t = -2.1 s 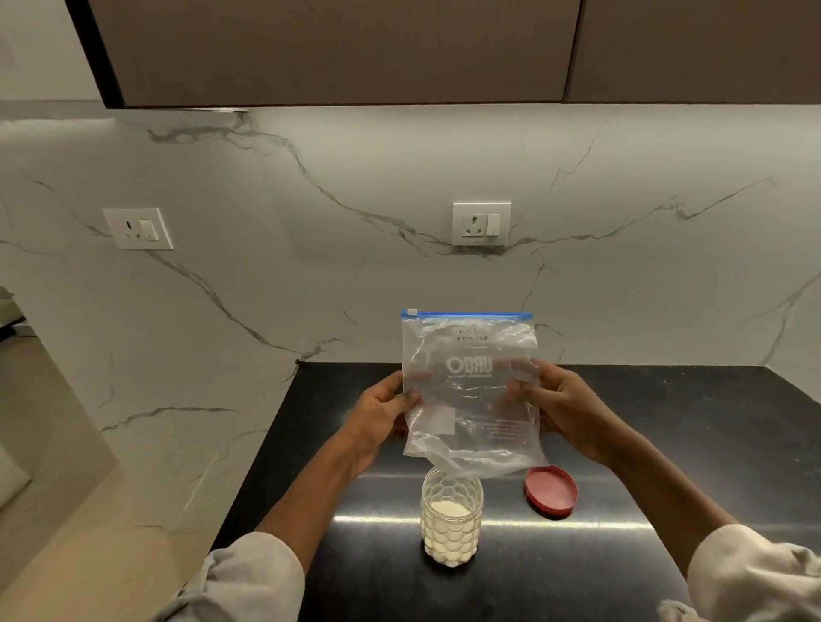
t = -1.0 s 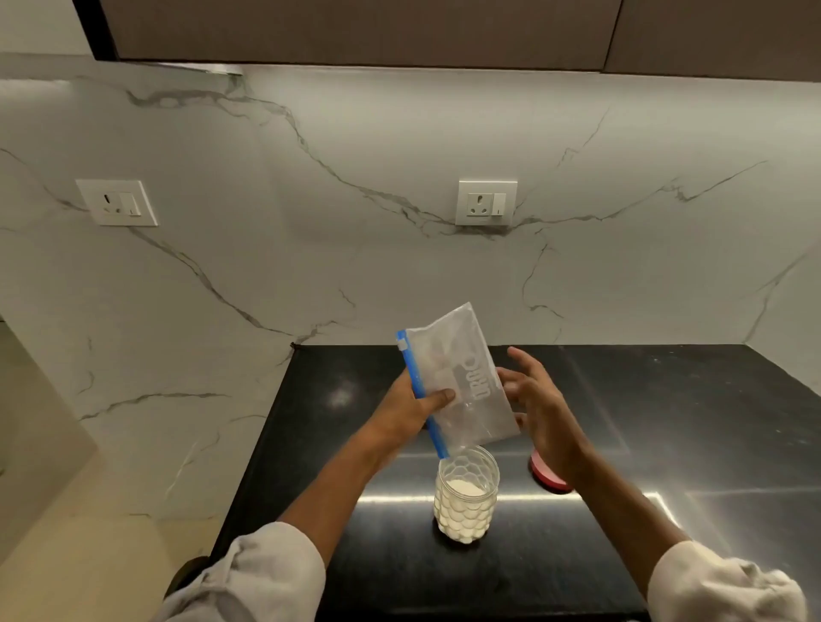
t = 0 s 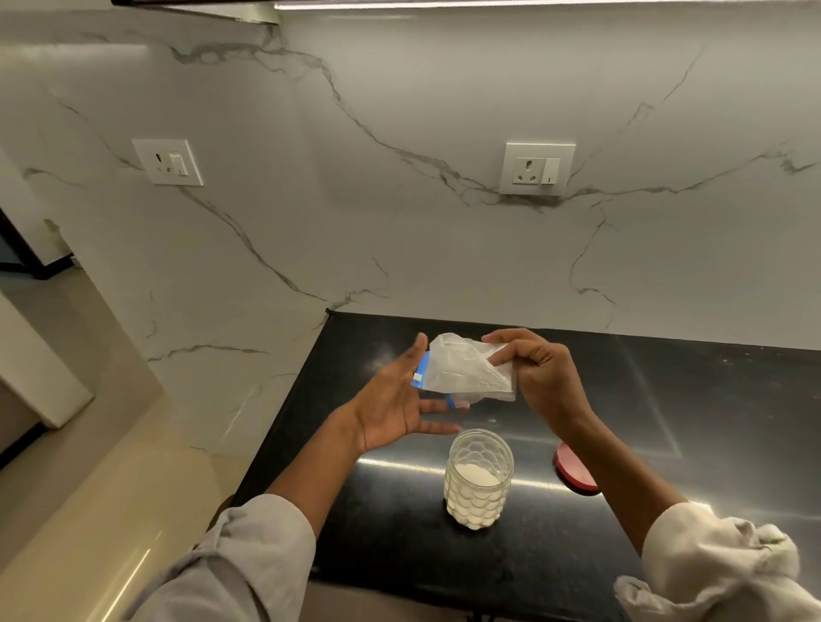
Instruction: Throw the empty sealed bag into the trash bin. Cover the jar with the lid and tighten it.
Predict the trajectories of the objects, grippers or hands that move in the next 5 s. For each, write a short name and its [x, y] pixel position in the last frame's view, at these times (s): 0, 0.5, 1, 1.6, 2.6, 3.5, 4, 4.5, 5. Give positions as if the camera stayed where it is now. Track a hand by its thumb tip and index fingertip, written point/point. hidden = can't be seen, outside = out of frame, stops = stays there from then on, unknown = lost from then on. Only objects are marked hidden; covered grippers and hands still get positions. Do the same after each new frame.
clear zip bag with blue seal: [464, 368] [391, 395] [243, 420] [178, 472] [219, 529] hidden hidden hidden hidden
left hand: [427, 342]/[454, 360] [380, 394]/[383, 377] [237, 422]/[240, 396] [144, 488]/[145, 493] [212, 538]/[211, 525] [237, 336]/[238, 313] [401, 350]/[393, 302] [517, 474]/[486, 405] [504, 515]/[465, 441]
right hand: [503, 362]/[488, 366] [419, 382]/[409, 393] [283, 409]/[263, 412] [211, 461]/[206, 447] [238, 529]/[251, 519] [247, 341]/[268, 309] [417, 337]/[456, 290] [555, 444]/[582, 421] [552, 491]/[552, 464]

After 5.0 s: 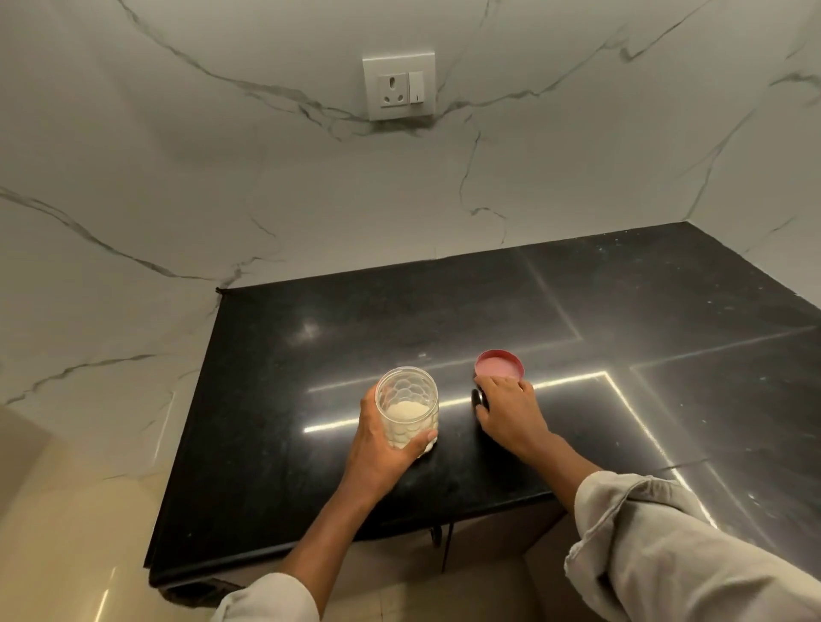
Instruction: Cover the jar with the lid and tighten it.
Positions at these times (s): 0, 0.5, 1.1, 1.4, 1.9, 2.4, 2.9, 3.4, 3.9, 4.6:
textured clear jar of white powder: [408, 410] [402, 396] [389, 404] [383, 396] [385, 409] [384, 408] [387, 412] [385, 413] [384, 406] [374, 389]
red round jar lid: [499, 368] [488, 390] [434, 383] [424, 388] [390, 374] [384, 379] [386, 379] [382, 378] [387, 364] [359, 337]
left hand: [437, 438]/[390, 383] [429, 422]/[385, 375] [416, 432]/[368, 370] [411, 424]/[364, 371] [412, 414]/[373, 364] [414, 412]/[373, 366] [412, 415]/[377, 373] [410, 414]/[376, 369] [410, 414]/[373, 371] [362, 364]/[406, 367]
right hand: [478, 402]/[475, 379] [465, 407]/[514, 379] [427, 421]/[437, 349] [407, 430]/[415, 353] [377, 403]/[365, 341] [371, 409]/[357, 351] [379, 405]/[356, 352] [373, 409]/[360, 348] [367, 394]/[382, 345] [339, 372]/[325, 310]

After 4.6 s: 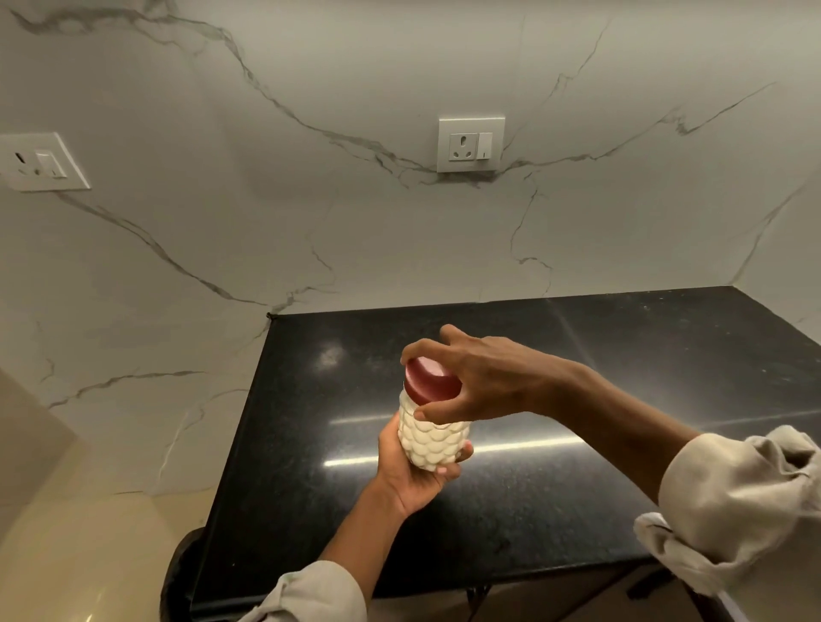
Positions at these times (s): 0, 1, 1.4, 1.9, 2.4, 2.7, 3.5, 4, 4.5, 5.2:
textured clear jar of white powder: [432, 430] [427, 422] [427, 430] [433, 429] [424, 412] [421, 415] [428, 421] [432, 417] [428, 411] [432, 418]
red round jar lid: [432, 377] [425, 378] [430, 383] [432, 382] [424, 369] [419, 366] [427, 379] [430, 365] stops
left hand: [422, 404]/[464, 410] [415, 394]/[456, 399] [423, 401]/[463, 419] [431, 391]/[475, 418] [414, 389]/[460, 399] [410, 391]/[454, 397] [418, 387]/[468, 403] [421, 384]/[472, 401] [420, 378]/[470, 387] [430, 382]/[480, 401]
right hand: [417, 412]/[403, 348] [407, 409]/[394, 347] [413, 410]/[396, 359] [416, 412]/[397, 359] [418, 407]/[390, 341] [395, 399]/[392, 335] [411, 414]/[394, 343] [405, 390]/[406, 332] [407, 397]/[397, 321] [407, 396]/[401, 330]

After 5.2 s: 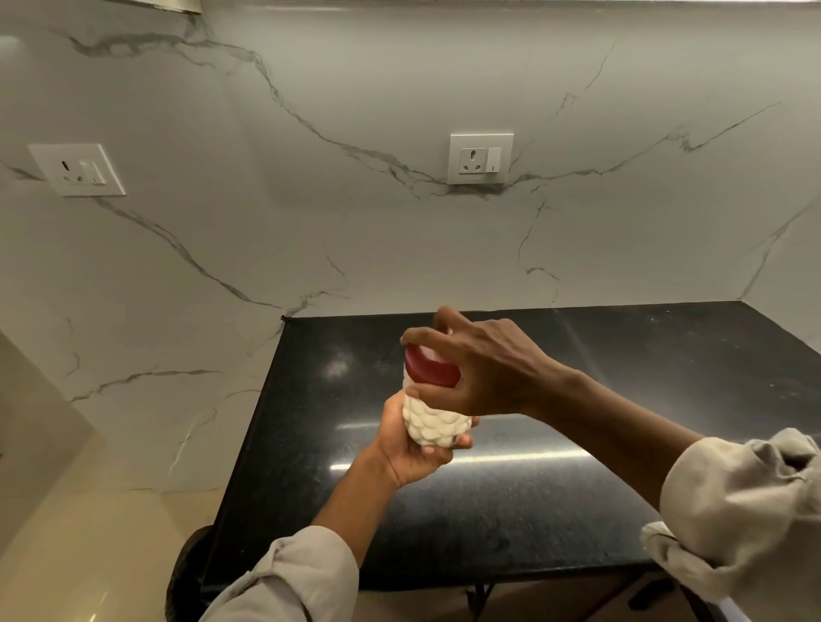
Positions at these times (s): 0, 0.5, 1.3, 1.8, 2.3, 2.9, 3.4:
textured clear jar of white powder: [436, 414] [444, 416] [439, 427] [442, 431] [488, 432] [447, 426] [442, 427]
red round jar lid: [432, 362] [446, 359] [443, 384] [443, 382] [486, 379] [446, 387] [444, 392]
left hand: [434, 379]/[482, 400] [438, 385]/[487, 415] [435, 392]/[482, 425] [440, 397]/[482, 428] [507, 467]/[483, 401] [458, 442]/[435, 399] [446, 445]/[433, 409]
right hand: [412, 388]/[409, 328] [420, 378]/[422, 333] [421, 411]/[412, 367] [426, 394]/[421, 360] [464, 371]/[495, 362] [429, 409]/[453, 366] [427, 414]/[453, 362]

